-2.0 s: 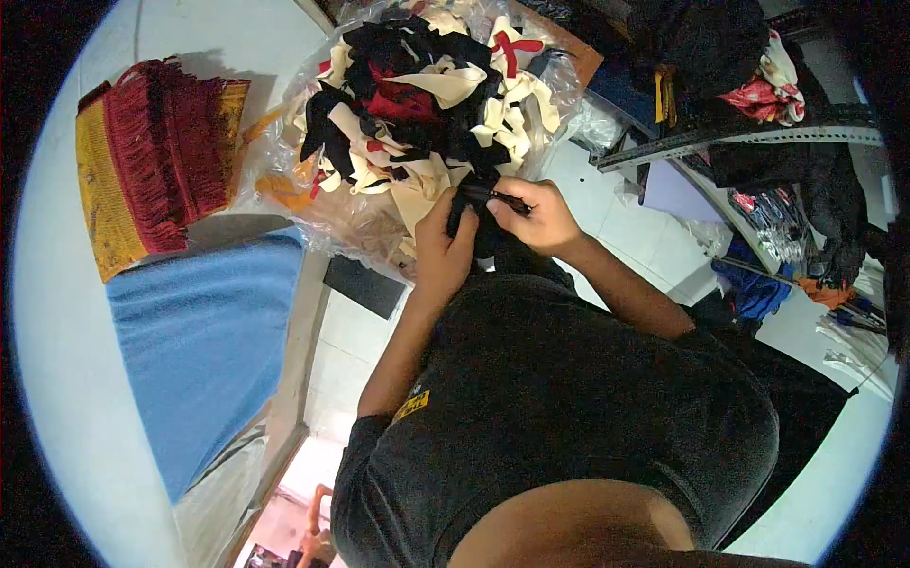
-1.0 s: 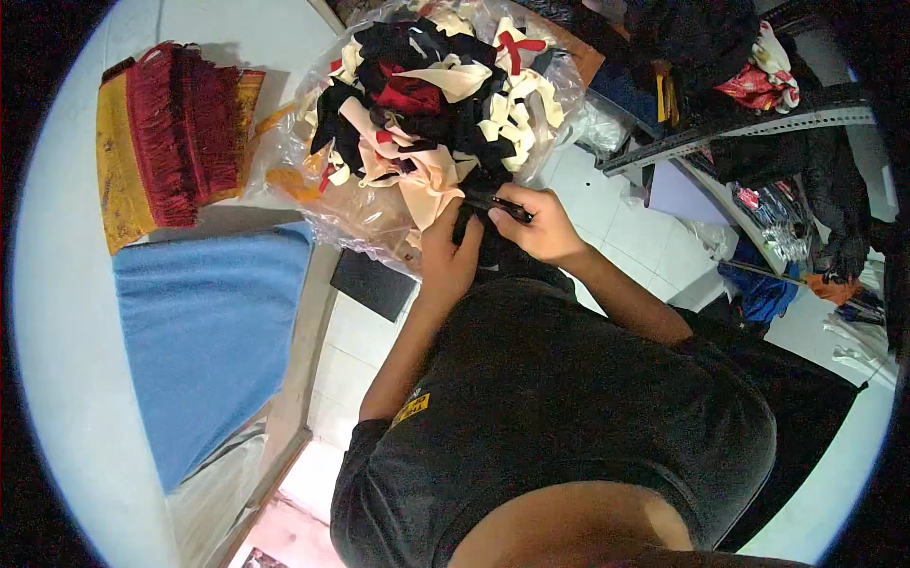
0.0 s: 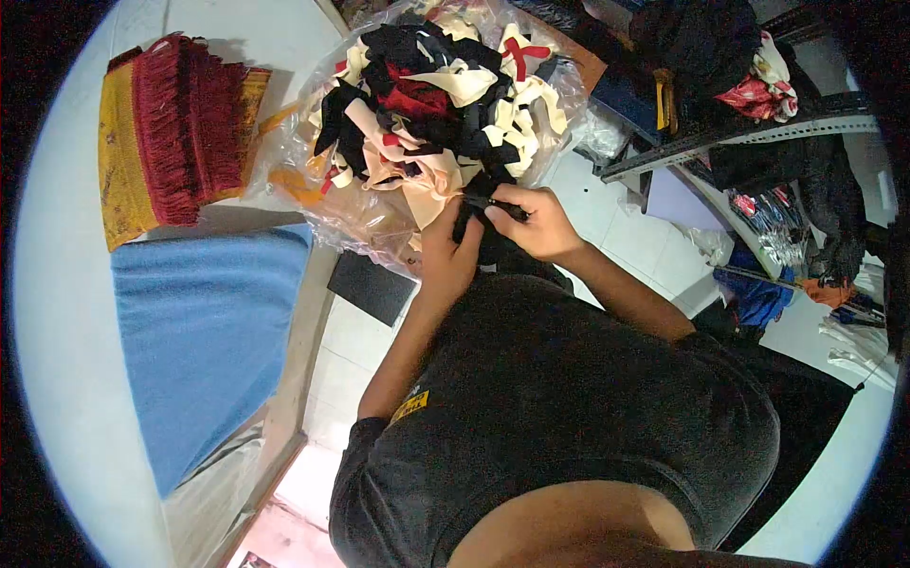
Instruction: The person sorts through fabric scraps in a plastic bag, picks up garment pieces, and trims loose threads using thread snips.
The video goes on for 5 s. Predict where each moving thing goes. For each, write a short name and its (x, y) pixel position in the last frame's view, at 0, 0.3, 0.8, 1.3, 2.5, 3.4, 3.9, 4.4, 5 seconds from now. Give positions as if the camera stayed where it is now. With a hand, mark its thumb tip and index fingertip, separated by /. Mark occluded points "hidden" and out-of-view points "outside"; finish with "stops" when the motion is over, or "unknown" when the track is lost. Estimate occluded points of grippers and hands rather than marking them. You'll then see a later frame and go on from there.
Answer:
black thread snips: (498, 206) (499, 206) (493, 213) (489, 221) (477, 224) (453, 233) (463, 238) (463, 240) (450, 231)
black fabric piece: (478, 223) (479, 221) (474, 229) (469, 238) (454, 240) (433, 247) (444, 250) (444, 251) (432, 243)
left hand: (478, 219)/(473, 202) (479, 218)/(476, 207) (474, 226)/(467, 205) (467, 233)/(461, 216) (448, 236)/(448, 227) (420, 241)/(424, 231) (439, 244)/(440, 236) (439, 246)/(437, 238) (427, 238)/(426, 229)
right hand: (490, 214)/(493, 207) (490, 215)/(492, 206) (487, 219)/(490, 215) (482, 230)/(485, 224) (476, 231)/(475, 228) (452, 244)/(450, 234) (464, 247)/(457, 238) (460, 249)/(456, 241) (447, 239)/(443, 231)

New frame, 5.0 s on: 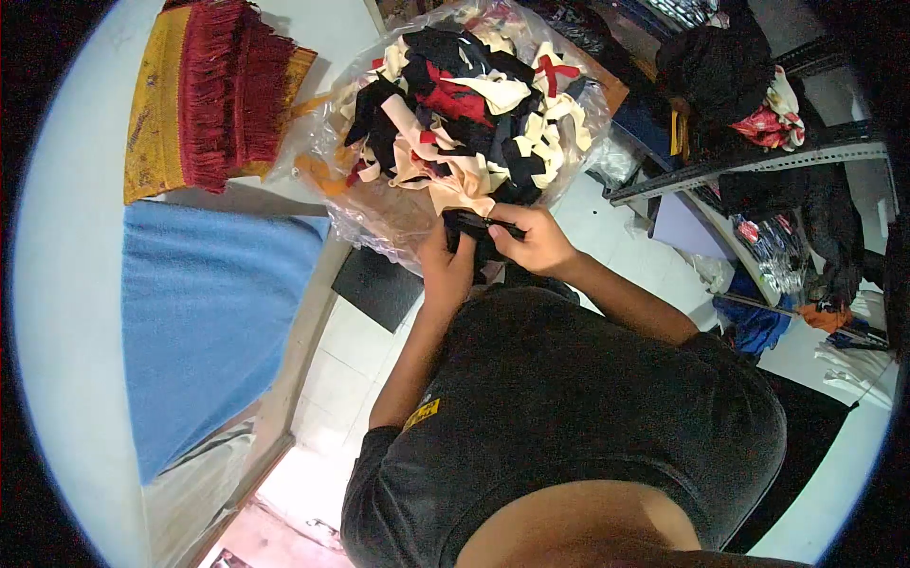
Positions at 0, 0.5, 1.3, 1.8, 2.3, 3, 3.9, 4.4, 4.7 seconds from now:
black thread snips: (493, 224) (481, 218) (493, 228) (499, 234) (493, 234) (508, 215) (505, 195) (511, 198) (514, 204)
black fabric piece: (472, 236) (459, 231) (472, 240) (478, 246) (472, 244) (478, 237) (482, 216) (487, 224) (491, 228)
left hand: (468, 230)/(467, 221) (455, 224)/(454, 217) (470, 234)/(468, 228) (475, 242)/(473, 233) (468, 240)/(466, 234) (464, 224)/(465, 222) (476, 204)/(471, 201) (484, 212)/(482, 208) (486, 214)/(484, 209)
right hand: (490, 231)/(486, 224) (479, 226)/(471, 218) (493, 239)/(484, 228) (497, 245)/(489, 234) (491, 244)/(485, 233) (502, 220)/(500, 215) (501, 201)/(498, 194) (507, 206)/(505, 202) (511, 212)/(509, 208)

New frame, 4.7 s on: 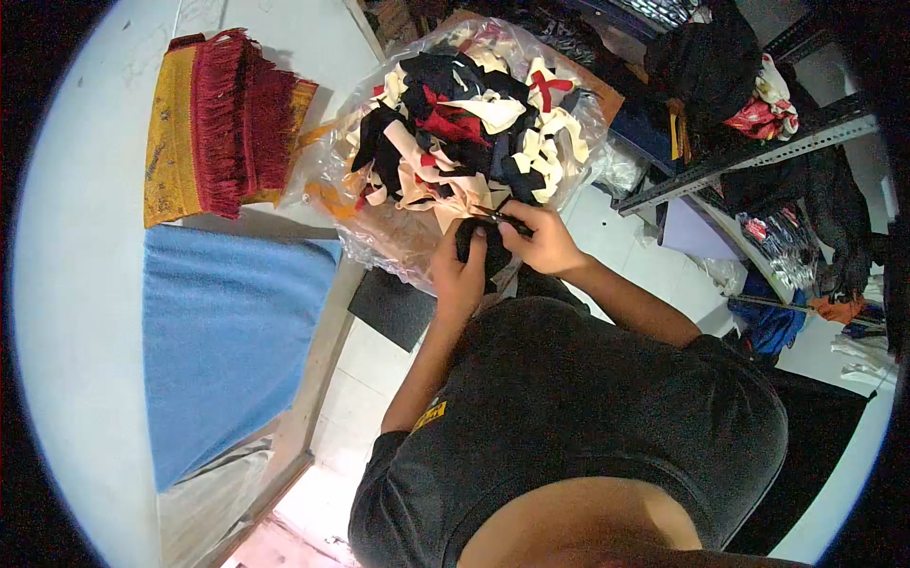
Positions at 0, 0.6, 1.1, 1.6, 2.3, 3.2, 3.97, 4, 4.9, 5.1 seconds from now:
black thread snips: (506, 219) (517, 225) (509, 220) (499, 220) (494, 221) (501, 232) (502, 228) (501, 228) (476, 225) (477, 224)
black fabric piece: (485, 243) (496, 248) (489, 243) (481, 239) (467, 236) (475, 246) (474, 242) (473, 241) (442, 238) (449, 237)
left hand: (479, 231)/(478, 225) (490, 235)/(490, 229) (485, 234)/(484, 225) (477, 228)/(476, 220) (450, 231)/(454, 224) (457, 237)/(468, 231) (458, 235)/(464, 229) (458, 234)/(462, 228) (423, 229)/(431, 221) (430, 229)/(439, 223)
right hand: (504, 227)/(502, 223) (514, 232)/(513, 228) (505, 227)/(504, 223) (497, 224)/(494, 220) (492, 227)/(492, 222) (496, 239)/(498, 232) (498, 236)/(498, 230) (497, 235)/(498, 230) (472, 235)/(473, 224) (474, 233)/(470, 220)

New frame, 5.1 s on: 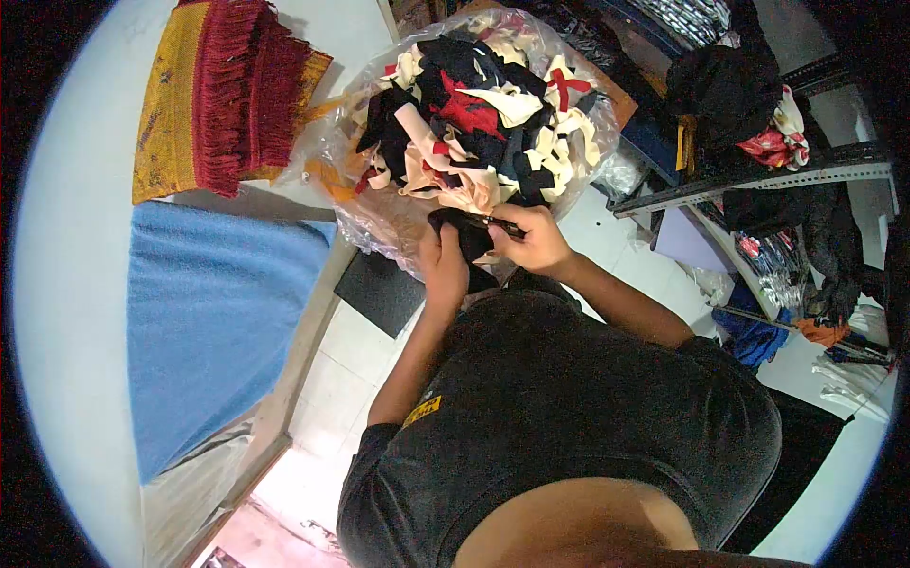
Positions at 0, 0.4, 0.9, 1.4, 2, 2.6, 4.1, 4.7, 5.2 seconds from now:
black thread snips: (496, 223) (501, 228) (502, 233) (510, 241) (514, 240) (527, 238) stops
black fabric piece: (466, 234) (471, 237) (472, 244) (478, 251) (485, 249) (496, 248) (495, 242) (492, 243) (501, 246)
left hand: (448, 224)/(457, 218) (451, 226)/(458, 222) (455, 228)/(465, 225) (460, 235)/(471, 234) (472, 232)/(482, 233) (484, 233)/(491, 234) (484, 232)/(492, 235) (481, 238)/(487, 237) (492, 241)/(497, 237)
right hand: (493, 232)/(489, 218) (494, 236)/(494, 224) (499, 245)/(498, 233) (506, 251)/(505, 241) (514, 247)/(508, 236) (524, 245)/(521, 237) (525, 244)/(526, 240) (520, 245)/(521, 240) (526, 247)/(527, 242)

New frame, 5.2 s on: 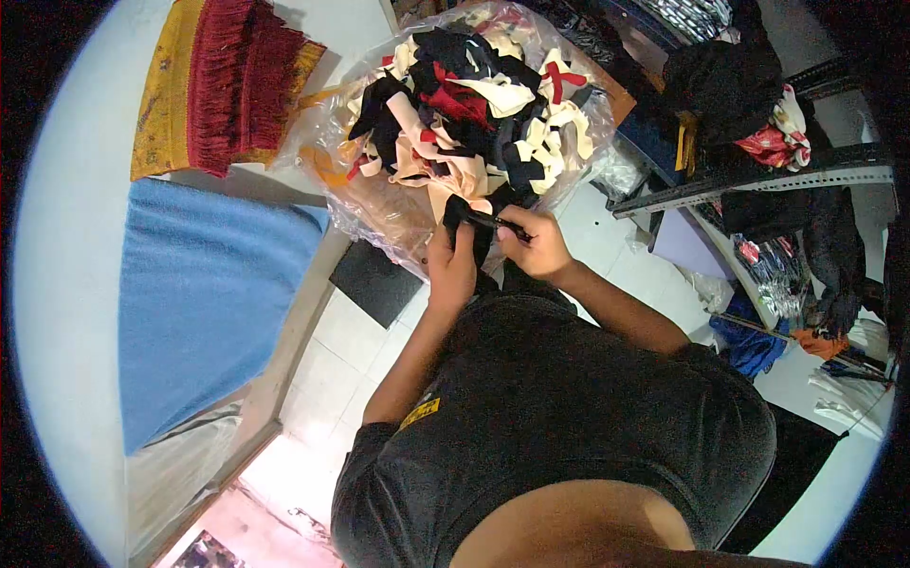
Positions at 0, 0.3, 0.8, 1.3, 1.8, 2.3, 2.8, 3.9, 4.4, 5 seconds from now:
black thread snips: (500, 224) (506, 228) (522, 226) (566, 204) (592, 151) (582, 122) (560, 113) (630, 269) (589, 325) (612, 289)
black fabric piece: (472, 229) (478, 232) (493, 229) (525, 197) (580, 177) (558, 157) (529, 155) stops
left hand: (464, 223)/(471, 220) (470, 228)/(477, 227) (488, 225)/(493, 220) (521, 196)/(519, 189) (588, 167)/(574, 161) (574, 184)/(564, 180) (449, 190)/(461, 188) (516, 172)/(515, 170) (438, 337)/(440, 334) (419, 312)/(417, 310)
right hand: (499, 231)/(501, 226) (506, 237)/(508, 234) (522, 233)/(523, 231) (559, 206)/(557, 203) (585, 153)/(578, 155) (572, 121)/(572, 120) (552, 112)/(548, 121) (625, 271)/(616, 277) (584, 323)/(578, 327) (604, 290)/(598, 299)

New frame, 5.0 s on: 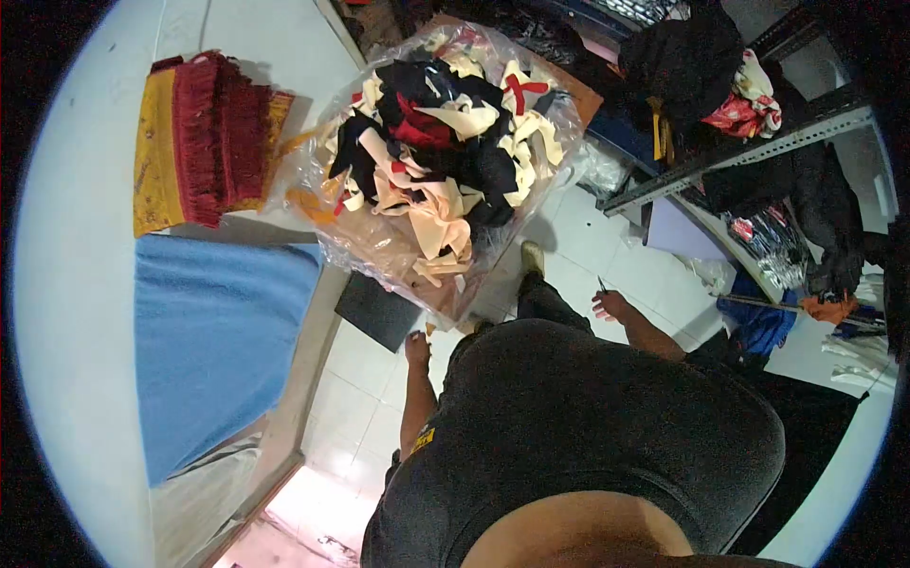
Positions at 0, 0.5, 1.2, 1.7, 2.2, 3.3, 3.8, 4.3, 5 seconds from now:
black thread snips: (603, 288) (616, 252) (609, 271) (620, 285) (603, 241) hidden (622, 241) (609, 251) (546, 182)
bunch of black, cream and red fabric scraps: (424, 128) (424, 128) (421, 124) (408, 107) (358, 111) (425, 136) stops
black and white patterned fabric piece: hidden hidden hidden hidden hidden hidden hidden (345, 61) (530, 187)
left hand: (418, 333)/(416, 332) (409, 312)/(405, 316) (444, 164)/(409, 149) (365, 106)/(392, 98) (357, 121)/(327, 116) (412, 151)/(388, 150) (371, 126)/(367, 122) (324, 26)/(312, 34) (555, 182)/(555, 160)
right hand: (594, 290)/(590, 299) (607, 254)/(599, 261) (609, 267)/(597, 271) (611, 288)/(601, 289) (597, 246)/(587, 252) (604, 257)/(596, 261) (615, 245)/(606, 251) (600, 255)/(594, 262) (507, 143)/(495, 147)

